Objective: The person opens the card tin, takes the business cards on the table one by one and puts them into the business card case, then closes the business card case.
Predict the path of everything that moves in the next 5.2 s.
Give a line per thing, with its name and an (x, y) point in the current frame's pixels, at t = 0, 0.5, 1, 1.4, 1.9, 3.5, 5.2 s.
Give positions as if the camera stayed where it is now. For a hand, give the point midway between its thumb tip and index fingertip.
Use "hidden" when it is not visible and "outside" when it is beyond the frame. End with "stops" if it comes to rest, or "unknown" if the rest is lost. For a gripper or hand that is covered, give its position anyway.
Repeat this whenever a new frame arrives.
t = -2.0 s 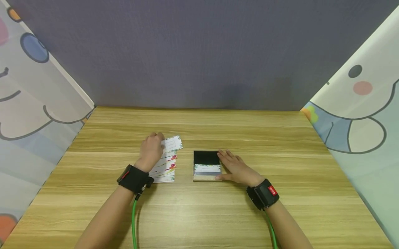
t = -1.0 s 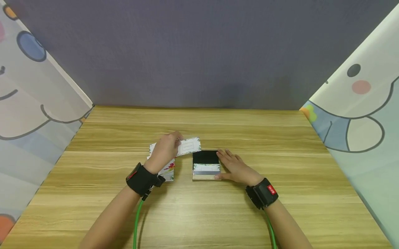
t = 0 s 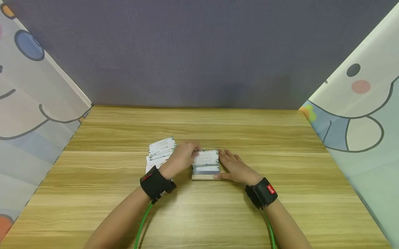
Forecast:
white business card with green leaf border: (205, 158) (206, 163) (206, 166) stops
left hand: (199, 155) (200, 159) (200, 164) (202, 166) (203, 168) (158, 147) (159, 141)

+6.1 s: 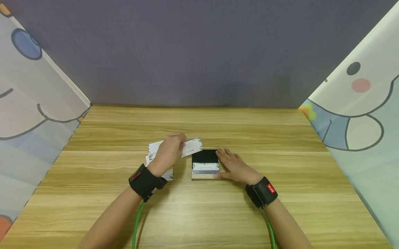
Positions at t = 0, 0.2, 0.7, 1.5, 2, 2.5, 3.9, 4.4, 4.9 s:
white business card with green leaf border: (190, 147) (195, 148) (205, 155) (206, 163) (205, 166) stops
left hand: (183, 145) (189, 146) (200, 152) (202, 160) (201, 164) (202, 167) (166, 148) (156, 146) (155, 146)

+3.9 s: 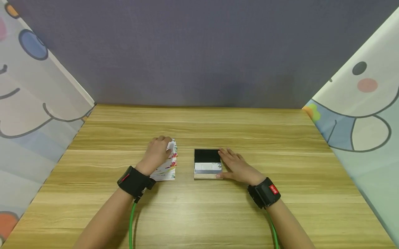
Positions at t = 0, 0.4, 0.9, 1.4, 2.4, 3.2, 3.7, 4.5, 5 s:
white business card with green leaf border: (170, 146) (170, 146) (170, 146) (165, 143) (176, 142) (197, 148) (208, 155) (208, 163) (208, 166)
left hand: (168, 147) (158, 145) (157, 146) (157, 145) (167, 141) (193, 147) (203, 153) (205, 161) (205, 166)

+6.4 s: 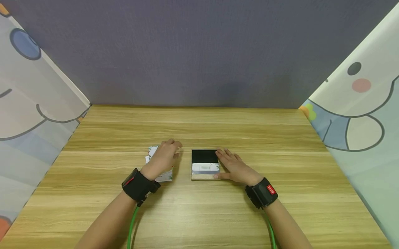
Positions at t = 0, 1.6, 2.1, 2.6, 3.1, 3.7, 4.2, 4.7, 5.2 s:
white business card with green leaf border: (155, 150) (155, 150) (155, 150) (162, 148) (162, 148) (173, 148) (190, 150) (204, 154) (207, 161)
left hand: (179, 153) (155, 150) (157, 151) (157, 150) (155, 146) (166, 144) (187, 146) (202, 150) (207, 156)

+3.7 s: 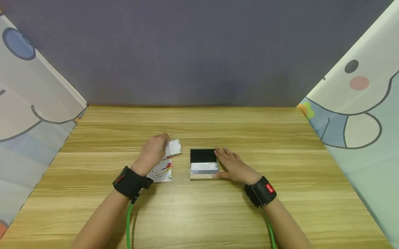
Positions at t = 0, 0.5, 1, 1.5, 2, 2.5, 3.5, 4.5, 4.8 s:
white business card with green leaf border: (171, 148) (188, 149) (202, 154) (206, 161) (205, 163) (206, 167) stops
left hand: (165, 144) (185, 146) (201, 150) (205, 156) (205, 161) (205, 167) (201, 165) (157, 155) (153, 157)

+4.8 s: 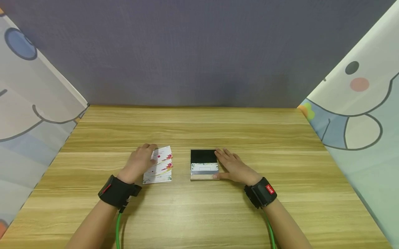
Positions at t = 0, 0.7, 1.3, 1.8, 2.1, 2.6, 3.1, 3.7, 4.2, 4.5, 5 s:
white business card with red flowers: (160, 154) (159, 153) (159, 152) (168, 149) (177, 149) (194, 152) (204, 157) (205, 163) (205, 166) (205, 168) (205, 169)
left hand: (153, 157) (151, 157) (150, 153) (158, 148) (168, 147) (189, 151) (198, 155) (200, 161) (200, 165) (201, 167) (197, 163)

